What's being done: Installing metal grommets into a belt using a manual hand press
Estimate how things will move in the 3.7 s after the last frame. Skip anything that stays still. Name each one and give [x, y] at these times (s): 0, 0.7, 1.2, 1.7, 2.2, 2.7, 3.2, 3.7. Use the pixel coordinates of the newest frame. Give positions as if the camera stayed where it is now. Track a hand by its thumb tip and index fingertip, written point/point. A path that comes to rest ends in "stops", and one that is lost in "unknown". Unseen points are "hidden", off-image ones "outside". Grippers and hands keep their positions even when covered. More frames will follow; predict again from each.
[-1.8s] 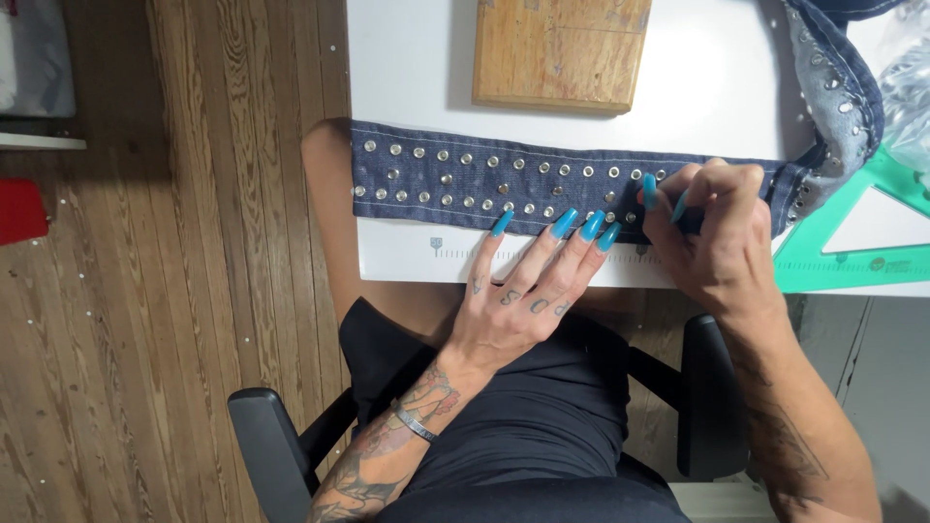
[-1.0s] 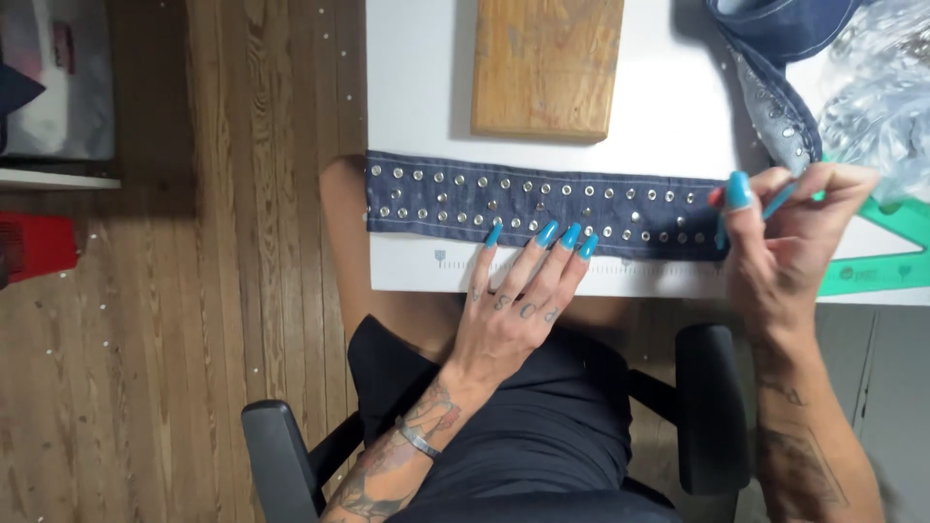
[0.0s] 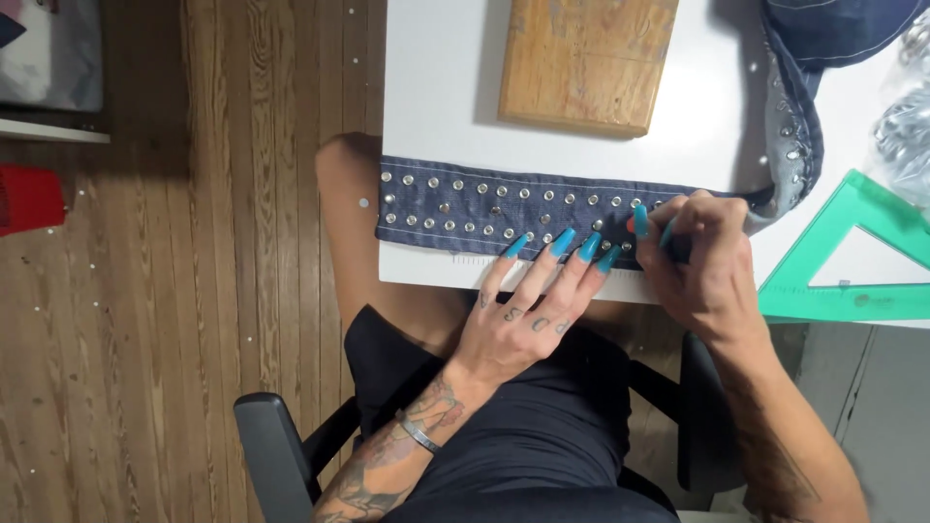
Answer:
denim belt with metal grommets: [581, 215] [578, 216] [609, 229] [590, 233] [558, 237] [555, 228] [555, 228] [577, 227]
red tailor's chalk: [631, 224] [629, 225] [705, 220] [679, 248] [593, 238] [578, 236] [579, 235] [675, 210]
left hand: [591, 284]/[602, 266] [596, 280]/[602, 263] [562, 296]/[593, 276] [529, 295]/[577, 277] [536, 299]/[578, 274] [533, 295]/[577, 273] [527, 294]/[575, 273] [479, 295]/[551, 274]
right hand: [643, 226]/[679, 227] [647, 225]/[691, 228] [731, 210]/[781, 224] [700, 255]/[743, 263] [612, 231]/[644, 232] [595, 228]/[627, 238] [597, 231]/[634, 235] [691, 218]/[713, 231]

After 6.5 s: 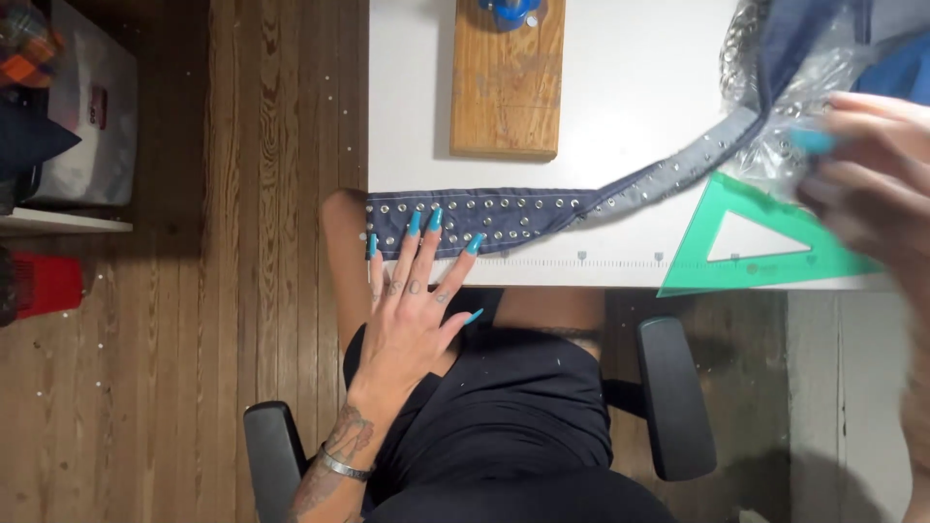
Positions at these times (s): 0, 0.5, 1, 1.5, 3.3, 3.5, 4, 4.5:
denim belt with metal grommets: [559, 212] [516, 212] [547, 217] [551, 220] [644, 234] [670, 233] [648, 231] [620, 226]
left hand: [468, 317]/[473, 249] [440, 311]/[437, 254] [469, 293]/[442, 251] [593, 294]/[619, 217] [613, 314]/[662, 275] [615, 311]/[665, 273] [601, 314]/[654, 267] [503, 289]/[508, 249]
right hand: [785, 206]/[812, 188] [621, 126]/[631, 95] [699, 65]/[709, 62] [771, 227]/[777, 195] outside outside [750, 228]/[768, 209] [697, 178]/[708, 174]

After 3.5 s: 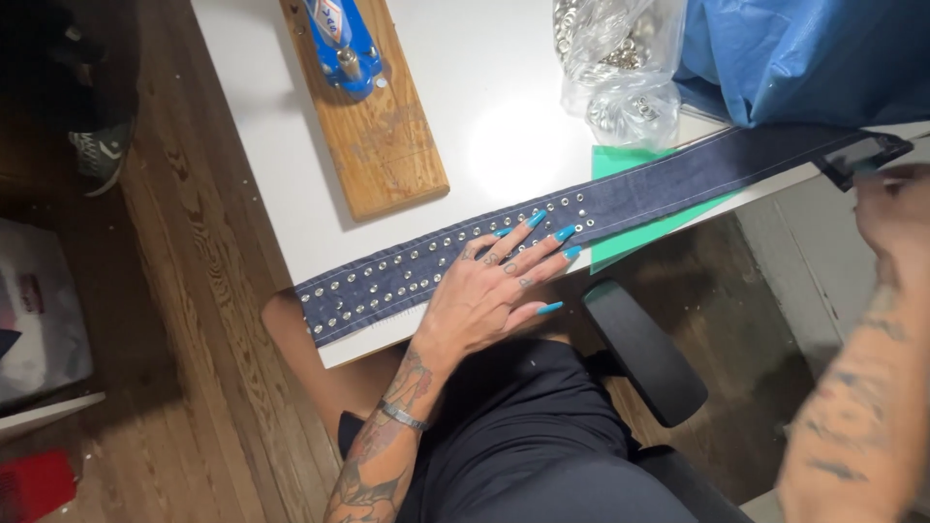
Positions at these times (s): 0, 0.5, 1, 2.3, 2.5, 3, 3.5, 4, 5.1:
denim belt with metal grommets: [559, 221] [544, 225] [512, 233] [420, 266] [387, 276] [354, 285] [353, 286] [385, 278] [411, 264]
red tailor's chalk: hidden [621, 187] hidden [422, 261] [357, 281] [355, 289] [358, 287] hidden hidden
left hand: [544, 307]/[569, 258] [536, 313]/[560, 255] [437, 328]/[425, 291] [409, 329]/[391, 319] [406, 327]/[390, 318] [385, 338]/[375, 323] [379, 346]/[377, 323] [381, 338]/[374, 324] [416, 323]/[399, 319]
right hand: [865, 174]/[869, 182] [617, 193]/[625, 172] [567, 163]/[575, 157] [437, 257]/[432, 229] [373, 270]/[372, 257] [369, 277]/[366, 275] [371, 275]/[369, 275] [397, 226]/[417, 222] [414, 259]/[425, 253]

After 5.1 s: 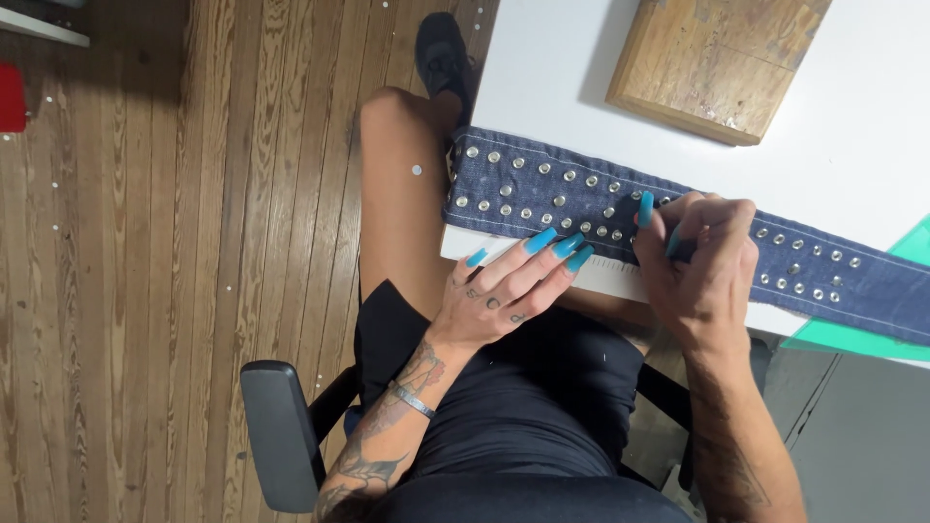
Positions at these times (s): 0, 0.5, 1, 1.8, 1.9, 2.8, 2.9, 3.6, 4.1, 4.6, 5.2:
denim belt with metal grommets: [625, 211] [617, 212] [636, 224] [670, 231] [667, 233] [668, 233] [662, 230] [696, 242] [690, 238] [692, 237] [747, 257]
left hand: [566, 275]/[568, 268] [559, 277]/[575, 267] [562, 292]/[586, 278] [561, 252]/[568, 273] [562, 251]/[567, 272] [567, 252]/[569, 273] [567, 253]/[568, 273] [551, 250]/[565, 273] [558, 248]/[560, 272] [558, 250]/[564, 272] [553, 248]/[570, 271]
right hand: [649, 217]/[691, 232] [646, 217]/[671, 241] [658, 225]/[695, 243] [721, 240]/[778, 252] [718, 238]/[770, 252] [715, 236]/[762, 254] [713, 236]/[758, 253] [758, 256]/[818, 270] [750, 255]/[803, 264] [752, 252]/[807, 264] [844, 260]/[911, 280]

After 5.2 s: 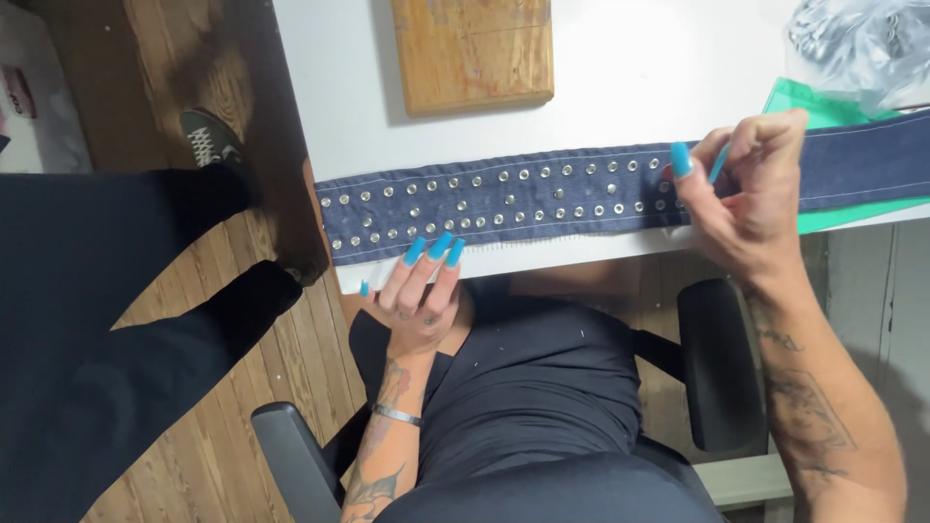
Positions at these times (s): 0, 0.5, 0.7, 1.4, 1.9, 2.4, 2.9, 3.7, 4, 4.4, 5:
denim belt with metal grommets: [610, 189] [614, 185] [615, 184] [612, 187] [615, 200] [640, 212] [640, 173] [588, 152] [623, 169] [682, 191] [702, 238]
red tailor's chalk: [668, 173] [707, 152] [724, 143] [794, 106] outside [761, 0] stops
left hand: [443, 247]/[452, 262] [446, 242]/[452, 264] [446, 241]/[451, 264] [447, 256]/[456, 267] [434, 282]/[456, 274] [499, 330]/[458, 276] [476, 248]/[468, 216] [445, 236]/[449, 194] [446, 229]/[451, 202] [496, 235]/[473, 200] [516, 273]/[491, 214]
right hand: [684, 158]/[737, 154] [664, 174]/[691, 175] [668, 174]/[708, 170] [818, 87]/[899, 91] outside outside outside outside [866, 165]/[916, 107] outside outside/[710, 498]

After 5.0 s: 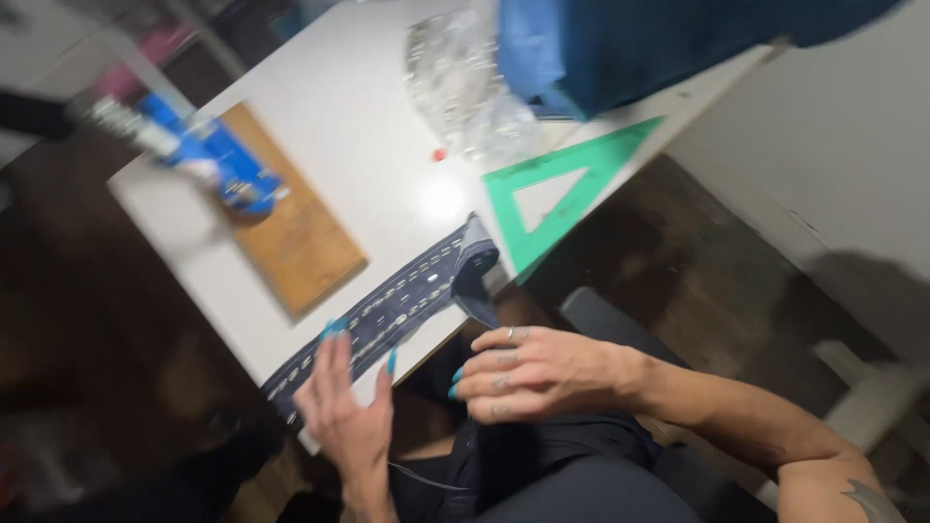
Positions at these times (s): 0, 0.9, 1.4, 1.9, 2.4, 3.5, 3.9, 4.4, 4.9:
denim belt with metal grommets: [421, 283] [357, 322] [353, 294] [325, 362] [342, 375] [269, 292] [247, 288] [301, 264] [312, 260]
blue hand press on wooden base: [259, 196] [259, 196] [259, 196] [259, 196] [266, 219] [202, 277] stops
left hand: [383, 363]/[338, 339] [334, 364]/[315, 331] [181, 255]/[157, 233] [189, 249]/[166, 214] [267, 237]/[242, 212] [197, 312]/[189, 333] [179, 311]/[175, 324] [281, 274]/[255, 250] [291, 266]/[270, 257]
right hand: [486, 410]/[474, 405] [386, 321]/[383, 280] [392, 256]/[406, 240] [436, 287]/[461, 274] [413, 352]/[432, 316] [300, 238]/[300, 219] [283, 246]/[285, 219] [273, 246]/[272, 211] [281, 244]/[290, 209]

